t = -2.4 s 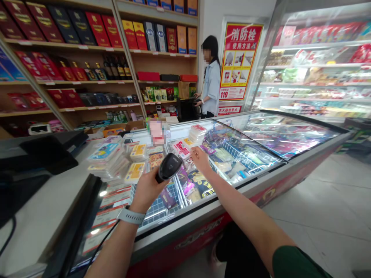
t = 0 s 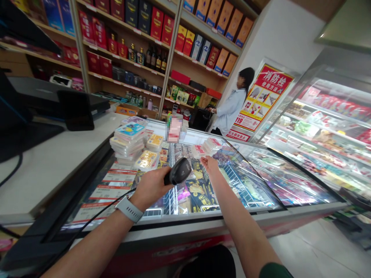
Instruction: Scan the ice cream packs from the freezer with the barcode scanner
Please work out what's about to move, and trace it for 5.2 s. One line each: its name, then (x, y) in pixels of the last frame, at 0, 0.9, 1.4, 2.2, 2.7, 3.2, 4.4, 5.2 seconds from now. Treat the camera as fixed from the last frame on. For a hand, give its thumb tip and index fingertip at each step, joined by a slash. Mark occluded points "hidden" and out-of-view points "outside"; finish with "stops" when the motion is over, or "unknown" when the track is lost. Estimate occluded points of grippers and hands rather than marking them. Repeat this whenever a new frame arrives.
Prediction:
black barcode scanner: (180, 171) (133, 174) (91, 190) (136, 173) (172, 164) (172, 170) stops
yellow-label clear pack: (147, 160) (147, 160) (148, 161) (179, 164) (197, 156) (193, 157) (196, 155) (199, 152)
left hand: (172, 182)/(170, 178) (125, 192)/(121, 185) (86, 210)/(80, 205) (133, 191)/(128, 179) (169, 175)/(166, 168) (166, 183)/(165, 175) (165, 182)/(164, 177) (163, 183)/(162, 178)

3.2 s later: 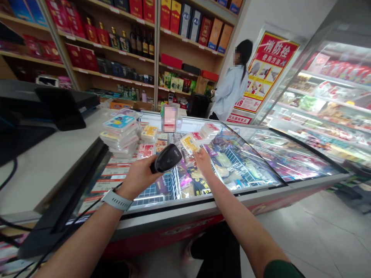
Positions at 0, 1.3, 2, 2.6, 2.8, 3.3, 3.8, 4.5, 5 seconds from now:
black barcode scanner: (168, 158) (167, 158) (167, 160) (153, 158) (123, 162) (85, 179) (99, 173) (170, 155) (168, 156)
yellow-label clear pack: (190, 144) (193, 142) (196, 138) (198, 136) stops
red-label clear pack: (146, 151) (146, 151) (146, 151) (146, 151) (146, 151) (129, 156) (157, 155) (192, 145) (190, 144)
left hand: (163, 171)/(162, 164) (162, 171)/(160, 166) (160, 172)/(159, 167) (147, 172)/(145, 164) (120, 178)/(115, 170) (84, 195)/(77, 190) (97, 188)/(90, 184) (172, 166)/(167, 162) (170, 167)/(163, 165)

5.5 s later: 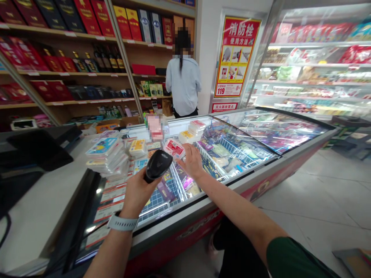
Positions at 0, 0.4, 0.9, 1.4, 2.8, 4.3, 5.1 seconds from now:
black barcode scanner: (158, 164) (157, 168) (156, 168) (139, 170) (124, 181) (158, 167) (153, 169)
red-label clear pack: (174, 148) (186, 136) (187, 136) (187, 135) (187, 135) (187, 135) hidden
blue-label clear pack: (141, 165) (141, 165) (141, 165) hidden (170, 158) (176, 154) (188, 134)
left hand: (161, 175)/(156, 172) (157, 179)/(153, 177) (157, 180)/(152, 176) (141, 183)/(135, 179) (128, 196)/(121, 189) (160, 178)/(155, 171) (153, 181)/(149, 173)
right hand: (176, 158)/(181, 145) (185, 144)/(193, 137) (186, 139)/(194, 136) (178, 156)/(183, 155) (173, 170)/(178, 158) (177, 165)/(184, 153) (188, 137)/(196, 132)

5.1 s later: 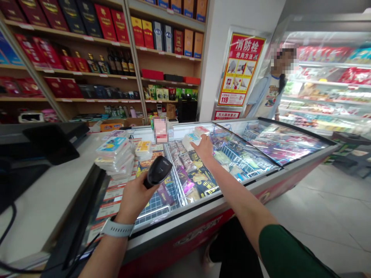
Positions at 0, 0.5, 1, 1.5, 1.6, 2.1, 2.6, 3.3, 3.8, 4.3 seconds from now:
black barcode scanner: (158, 171) (158, 171) (156, 170) (112, 190) (105, 197) (103, 200) (144, 175) (159, 171) (160, 172) (152, 177)
yellow-label clear pack: (143, 147) (143, 147) (143, 147) (143, 147) (143, 147) (145, 147) (176, 152) (175, 155) (175, 155) (180, 150)
left hand: (158, 182)/(154, 174) (157, 182)/(153, 174) (157, 182)/(153, 175) (112, 206)/(105, 202) (106, 212)/(98, 210) (105, 215)/(96, 215) (145, 189)/(139, 182) (160, 183)/(155, 177) (161, 184)/(156, 176) (153, 189)/(148, 182)
right hand: (193, 142)/(201, 138) (194, 147)/(193, 145) (192, 152)/(193, 151) (156, 151)/(158, 157) (149, 149)/(152, 154) (150, 150)/(152, 150) (184, 156)/(185, 158) (183, 159)/(184, 160) (183, 159)/(184, 160) (184, 148)/(184, 149)

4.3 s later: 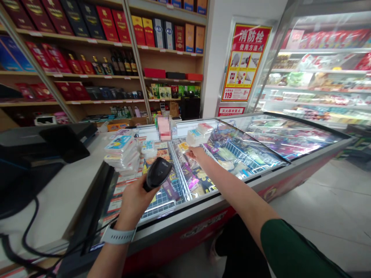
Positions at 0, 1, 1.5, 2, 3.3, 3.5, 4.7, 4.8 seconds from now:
black barcode scanner: (158, 173) (141, 180) (110, 193) (116, 190) (160, 172) (160, 173) (142, 180) (139, 182)
blue-label clear pack: (148, 145) (148, 145) hidden hidden (173, 155) (174, 154) (183, 143) (183, 143)
left hand: (158, 184)/(154, 177) (142, 192)/(136, 186) (114, 206)/(107, 205) (120, 204)/(112, 202) (163, 183)/(156, 179) (162, 185)/(156, 179) (144, 194)/(137, 187) (142, 195)/(136, 188)
right hand: (187, 145)/(188, 146) (182, 155)/(182, 154) unknown

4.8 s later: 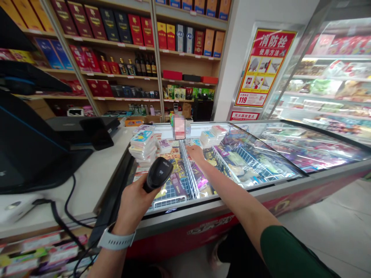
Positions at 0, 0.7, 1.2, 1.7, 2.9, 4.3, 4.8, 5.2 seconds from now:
black barcode scanner: (158, 173) (143, 178) (157, 170) (180, 167) (174, 170) (141, 178) (153, 169) (177, 163)
purple-label clear pack: (165, 144) (168, 145) (183, 148) (191, 151) hidden (197, 142) stops
yellow-label clear pack: hidden hidden (167, 145) (167, 145) (167, 145) (164, 145) (181, 150) (191, 152)
left hand: (160, 185)/(154, 178) (145, 189)/(137, 190) (159, 183)/(152, 178) (183, 178)/(176, 173) (176, 181)/(169, 177) (143, 189)/(137, 189) (156, 181)/(150, 177) (181, 172)/(174, 170)
right hand: (186, 146)/(187, 152) (167, 145)/(171, 148) (190, 151)/(190, 153) (200, 155)/(199, 156) unknown

